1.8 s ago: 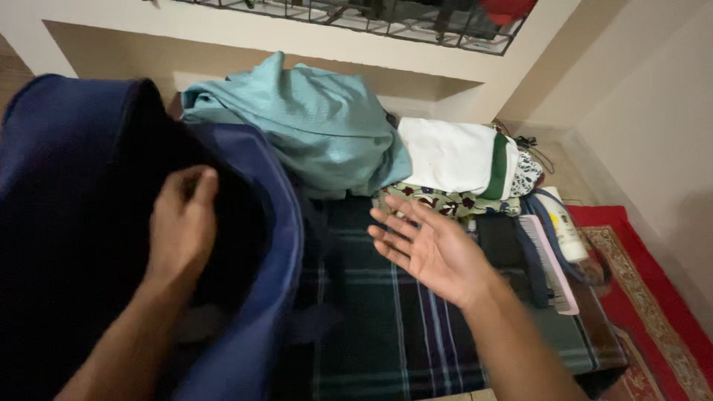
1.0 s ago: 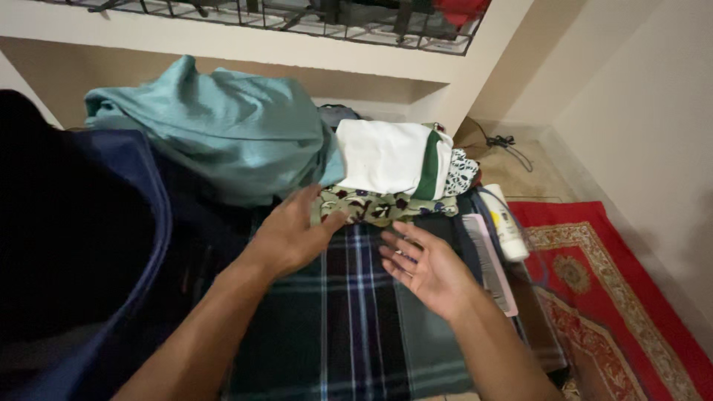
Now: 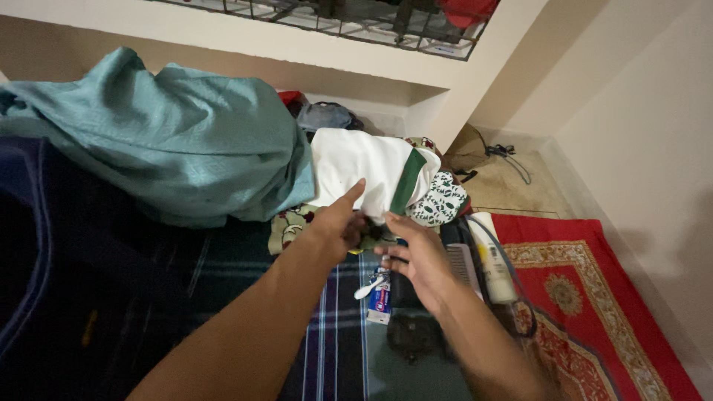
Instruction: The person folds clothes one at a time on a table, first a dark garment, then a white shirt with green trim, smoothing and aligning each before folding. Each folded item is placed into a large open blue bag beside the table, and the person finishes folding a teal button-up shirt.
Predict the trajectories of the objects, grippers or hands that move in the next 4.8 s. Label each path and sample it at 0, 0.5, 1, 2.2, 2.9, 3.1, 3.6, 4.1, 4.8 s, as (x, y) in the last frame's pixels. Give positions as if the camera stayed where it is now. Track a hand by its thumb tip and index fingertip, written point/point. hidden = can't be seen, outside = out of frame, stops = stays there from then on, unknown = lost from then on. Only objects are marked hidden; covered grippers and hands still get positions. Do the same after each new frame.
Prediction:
white jersey with green trim: (379, 176) (339, 191) (318, 215) (332, 244) (310, 242) (302, 246) (297, 236) (298, 229) (302, 231)
left hand: (361, 182)/(361, 206) (296, 203)/(313, 210) (269, 275)/(218, 235) (183, 244)/(126, 208) (216, 240)/(197, 184) (180, 228)/(147, 172) (103, 174)/(96, 167) (173, 303)/(143, 247) (126, 295)/(130, 296)
right hand: (391, 217)/(381, 214) (355, 247)/(343, 246) (334, 236)/(322, 219) (442, 244)/(468, 256) (339, 231)/(312, 218) (322, 222)/(312, 201) (404, 129)/(419, 118) (389, 221)/(437, 196) (499, 262)/(488, 261)

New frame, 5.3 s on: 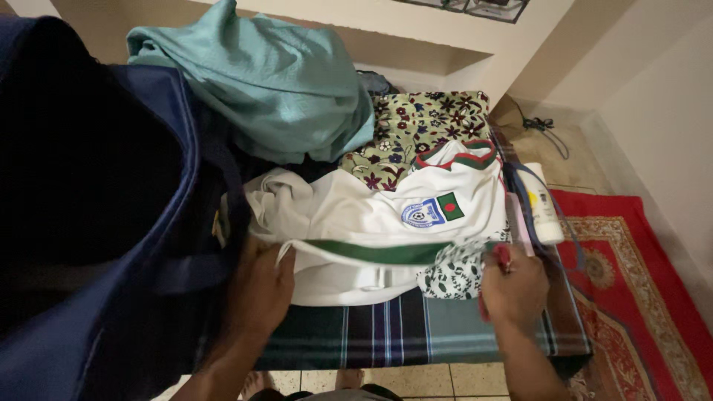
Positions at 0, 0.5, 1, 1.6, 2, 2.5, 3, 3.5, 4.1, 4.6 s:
white jersey with green trim: (377, 232) (381, 205) (372, 222) (376, 232) (359, 238) (369, 232) (371, 236) (368, 240) (357, 254) (373, 273)
left hand: (291, 251)/(288, 247) (332, 190)/(294, 133) (306, 295)/(305, 247) (278, 276)/(271, 275) (261, 272)/(236, 238) (258, 269)/(239, 274) (272, 285)/(238, 276) (262, 285)/(230, 282) (253, 286)/(222, 288) (249, 302)/(244, 305)
right hand: (489, 252)/(499, 248) (499, 204)/(552, 175) (455, 263)/(472, 240) (525, 272)/(532, 270) (457, 292)/(475, 297) (512, 275)/(504, 280) (481, 325)/(492, 340) (475, 313)/(474, 317) (479, 306)/(464, 307) (482, 324)/(508, 297)

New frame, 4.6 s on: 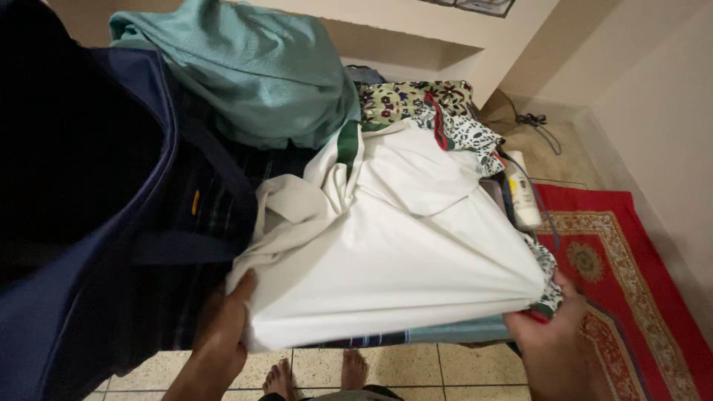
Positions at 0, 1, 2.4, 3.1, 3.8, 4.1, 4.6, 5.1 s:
white jersey with green trim: (390, 239) (376, 248) (368, 289) (374, 237) (369, 232) (370, 234) (363, 241) (363, 244)
left hand: (249, 274)/(244, 280) (317, 241)/(288, 200) (273, 222)/(268, 234) (297, 289)/(265, 253) (266, 280)/(263, 291) (249, 292)/(248, 279) (251, 293)/(241, 300) (256, 303)/(238, 318)
right hand: (511, 297)/(539, 268) (472, 211)/(509, 182) (462, 231)/(467, 224) (485, 263)/(501, 252) (493, 297)/(507, 307) (513, 293)/(517, 303) (493, 299)/(502, 304) (488, 309)/(492, 304)

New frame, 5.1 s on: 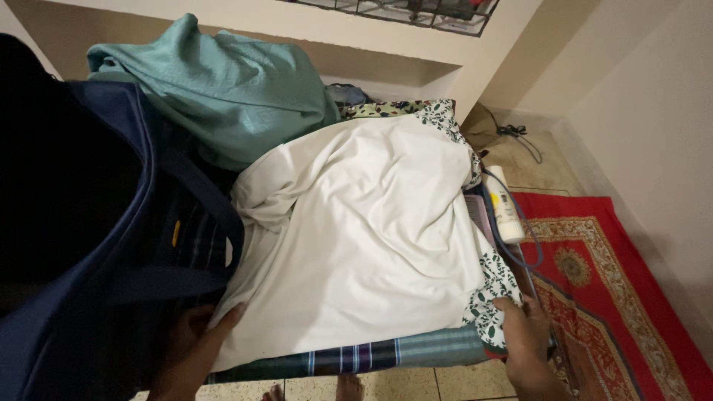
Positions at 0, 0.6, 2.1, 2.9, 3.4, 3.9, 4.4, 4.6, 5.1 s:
white jersey with green trim: (359, 234) (358, 236) (361, 242) (363, 248) (363, 250) (378, 259) (371, 193) (360, 191) (356, 201)
left hand: (240, 303)/(220, 323) (228, 301)/(214, 331) (236, 328)/(218, 307) (227, 322)/(228, 326) (246, 319)/(232, 347) (253, 323)/(255, 354) (218, 222)/(266, 216) (280, 254)/(277, 252) (274, 260)/(244, 271)
right hand: (498, 302)/(502, 297) (496, 303)/(498, 295) (496, 337)/(505, 299) (505, 334)/(522, 314) (495, 346)/(500, 302) (503, 317)/(514, 285) (582, 212)/(531, 200) (536, 231)/(504, 223) (472, 235)/(475, 246)

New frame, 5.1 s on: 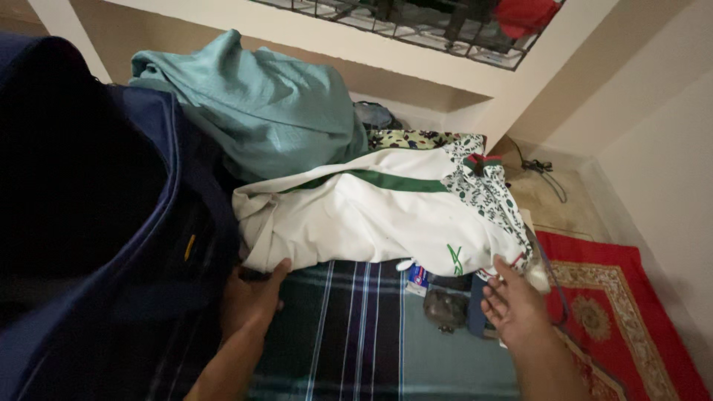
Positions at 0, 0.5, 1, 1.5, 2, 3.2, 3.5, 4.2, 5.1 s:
white jersey with green trim: (379, 214) (393, 236) (399, 270) (392, 274) (404, 280) (371, 271) (369, 269) (384, 278) (395, 295)
left hand: (285, 265)/(254, 272) (197, 267)/(204, 267) (244, 350)/(204, 313) (320, 298)/(311, 286) (307, 279)/(301, 248) (274, 282)/(251, 242) (288, 363)/(266, 318) (221, 336)/(200, 331) (227, 364)/(191, 352)
right hand: (498, 264)/(500, 277) (611, 275)/(595, 267) (580, 332)/(591, 329) (533, 297)/(542, 278) (480, 272)/(477, 249) (471, 209)/(475, 185) (504, 266)/(523, 257) (544, 312)/(546, 313) (593, 341)/(595, 330)

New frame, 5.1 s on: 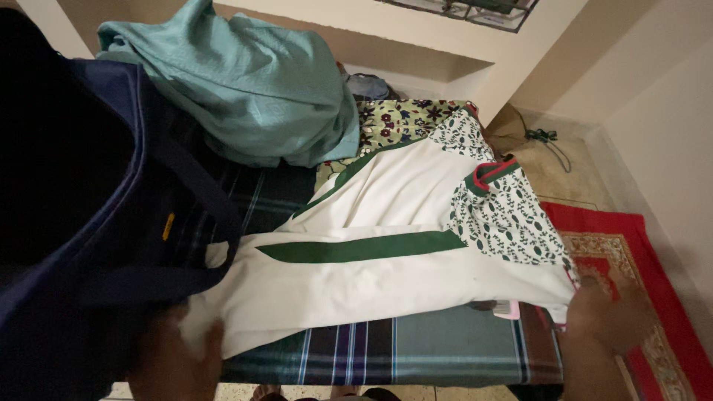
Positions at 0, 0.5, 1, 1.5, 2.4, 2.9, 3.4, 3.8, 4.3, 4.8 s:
white jersey with green trim: (392, 247) (382, 250) (364, 243) (367, 249) (384, 242) (384, 235) (389, 233) stops
left hand: (220, 322)/(183, 312) (296, 285)/(292, 247) (275, 264)/(265, 244) (291, 350)/(273, 309) (226, 343)/(211, 318) (244, 309)/(220, 308) (267, 277)/(267, 276) (242, 265)/(253, 265) (247, 271)/(247, 264) (226, 267)/(230, 269)
right hand: (598, 287)/(600, 276) (465, 222)/(457, 203) (460, 156)/(466, 113) (466, 232)/(470, 224) (553, 275)/(557, 282) (483, 267)/(498, 261) (312, 336)/(325, 312) (359, 282)/(355, 275) (381, 283)/(379, 280) (387, 293)/(391, 300)

